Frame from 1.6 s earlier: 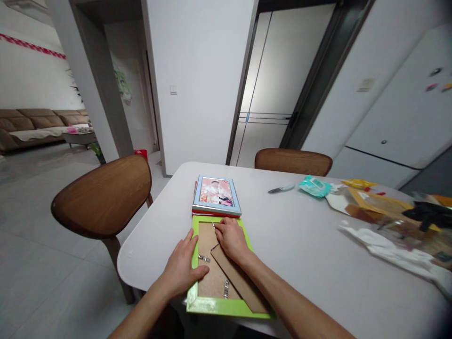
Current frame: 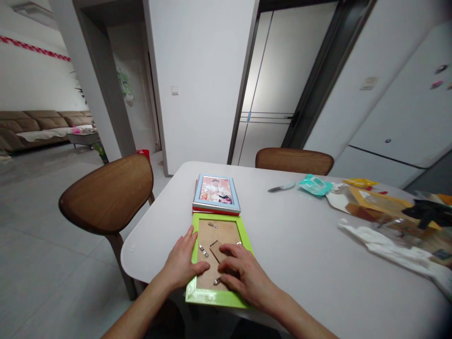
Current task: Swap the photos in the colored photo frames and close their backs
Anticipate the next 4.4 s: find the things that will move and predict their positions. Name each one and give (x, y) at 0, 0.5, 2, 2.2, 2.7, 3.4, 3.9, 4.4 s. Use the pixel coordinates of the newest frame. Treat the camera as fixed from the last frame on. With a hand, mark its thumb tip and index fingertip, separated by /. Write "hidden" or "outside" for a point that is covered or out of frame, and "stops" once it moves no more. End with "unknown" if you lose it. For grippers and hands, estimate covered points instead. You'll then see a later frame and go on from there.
green photo frame: (222, 258) (224, 261) (249, 261) (253, 263) (256, 265) (253, 261) stops
brown backing board with stand: (221, 254) (223, 253) (167, 249) stops
photo of girl in pale dress with paper insert: hidden hidden (243, 257) (237, 250) (211, 258) (215, 258) (217, 245) (221, 240)
left hand: (206, 265)/(198, 232) (209, 260)/(201, 233) (268, 255)/(249, 217) (240, 238)/(231, 207) (185, 251)/(186, 229) (223, 289)/(223, 260) (241, 278)/(219, 231) (203, 233)/(200, 222)
right hand: (223, 276)/(220, 271) (229, 263)/(221, 250) (263, 238)/(259, 220) (263, 241)/(261, 227) (272, 245)/(267, 239) (242, 249)/(238, 237) (224, 230)/(219, 216) (232, 233)/(228, 222)

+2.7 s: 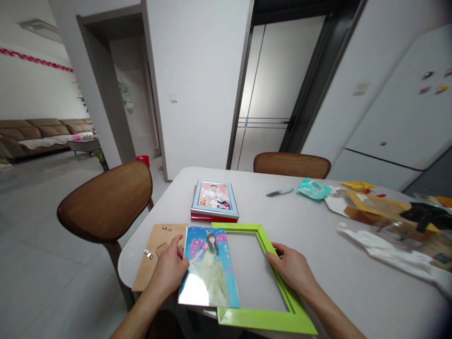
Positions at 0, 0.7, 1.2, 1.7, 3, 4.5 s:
brown backing board with stand: (163, 255) (163, 255) (163, 255) (163, 255) (163, 255) (187, 250)
photo of girl in pale dress with paper insert: (208, 266) (212, 266) (211, 253) (215, 247) (247, 263) (240, 259)
left hand: (183, 259)/(184, 236) (222, 298)/(221, 268) (238, 286)/(216, 237) (200, 240)/(197, 229) (236, 301)/(236, 274) (177, 290)/(178, 255)
right hand: (270, 251)/(266, 245) (240, 256)/(236, 243) (220, 237)/(216, 222) (229, 239)/(225, 228) (258, 250)/(259, 249) (205, 279)/(196, 264)

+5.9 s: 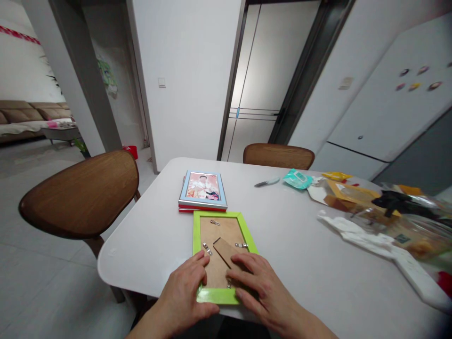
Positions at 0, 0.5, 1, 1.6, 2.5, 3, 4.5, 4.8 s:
green photo frame: (223, 254) (227, 254) (225, 255) (224, 255) (226, 256) (252, 258) (278, 222) (278, 222)
brown backing board with stand: (222, 251) (222, 251) (222, 251) (222, 251) (225, 252) (248, 255) hidden hidden
left hand: (212, 312)/(209, 289) (209, 311)/(209, 291) (209, 312)/(208, 288) (210, 314)/(208, 287) (208, 290)/(207, 269) (228, 277)/(221, 251) (262, 218)/(257, 213) (219, 203)/(216, 190)
right hand: (240, 285)/(228, 273) (245, 242)/(239, 246) (223, 244)/(217, 246) (208, 243)/(204, 245) (231, 220)/(231, 220) (267, 240)/(257, 241) (303, 229)/(294, 221) (271, 215)/(268, 206)

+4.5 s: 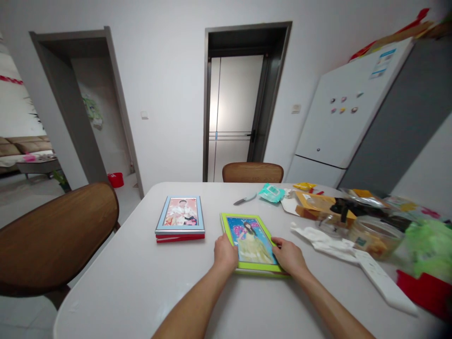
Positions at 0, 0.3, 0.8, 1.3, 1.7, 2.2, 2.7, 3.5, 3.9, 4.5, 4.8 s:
light blue photo frame: (181, 214) (181, 215) (186, 216) (177, 282) (180, 293) stops
brown backing board with stand: hidden hidden hidden (177, 279) (179, 290) stops
left hand: (238, 241)/(233, 235) (195, 230)/(193, 217) (174, 237)/(171, 230) (157, 258)/(171, 248) (154, 286)/(156, 262) (152, 296)/(149, 266) (152, 300)/(152, 268) stops
right hand: (277, 247)/(270, 240) (245, 236)/(243, 227) (200, 218)/(199, 219) outside/(151, 309) outside/(139, 335) (189, 291)/(183, 281) (198, 269)/(193, 268) (173, 260)/(171, 258) (158, 289)/(157, 290) (178, 333)/(170, 331) (180, 307)/(175, 288)

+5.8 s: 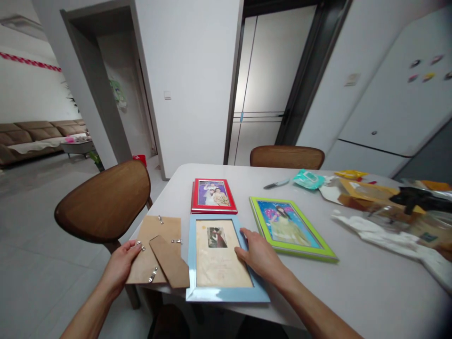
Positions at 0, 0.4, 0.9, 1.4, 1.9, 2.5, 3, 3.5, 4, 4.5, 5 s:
light blue photo frame: (220, 255) (231, 261) (230, 255) (236, 259) (235, 261) (229, 256) stops
pink kimono photo with paper insert: (220, 252) (230, 258) (225, 248) (192, 256) (195, 258) (195, 235) (231, 256) (234, 255) (235, 256) (230, 258) (230, 257)
left hand: (147, 244)/(145, 246) (149, 244)/(145, 234) (244, 246)/(230, 213) (169, 256)/(165, 233) (177, 264)/(177, 246) (209, 246)/(203, 225) (211, 257)/(208, 236) (220, 282)/(219, 252) (223, 289)/(220, 254) (226, 289)/(223, 259) (229, 289)/(225, 260)
right hand: (241, 245)/(241, 230) (250, 243)/(247, 225) (246, 233)/(246, 214) (255, 245)/(254, 232) (249, 246)/(248, 233) (200, 229)/(194, 221) (248, 238)/(246, 224) (248, 238)/(244, 227) (250, 237)/(245, 229) (242, 244)/(237, 237) (242, 248)/(235, 239)

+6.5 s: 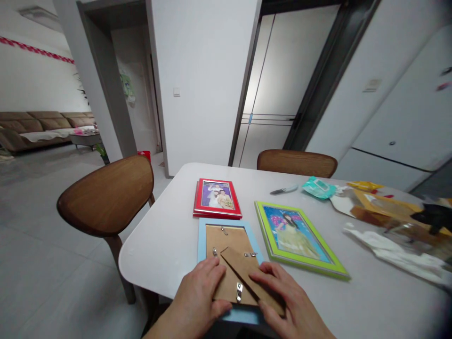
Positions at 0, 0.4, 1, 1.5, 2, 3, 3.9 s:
left hand: (226, 308)/(227, 271) (225, 307)/(224, 281) (224, 325)/(220, 298) (224, 325)/(220, 298) (224, 325)/(220, 297) (220, 326)/(216, 293) (213, 323)/(207, 288)
right hand: (262, 302)/(248, 277) (257, 299)/(245, 277) (239, 302)/(228, 291) (236, 295)/(231, 299) (250, 248)/(246, 250) (237, 252)/(232, 252) (208, 249)/(207, 250)

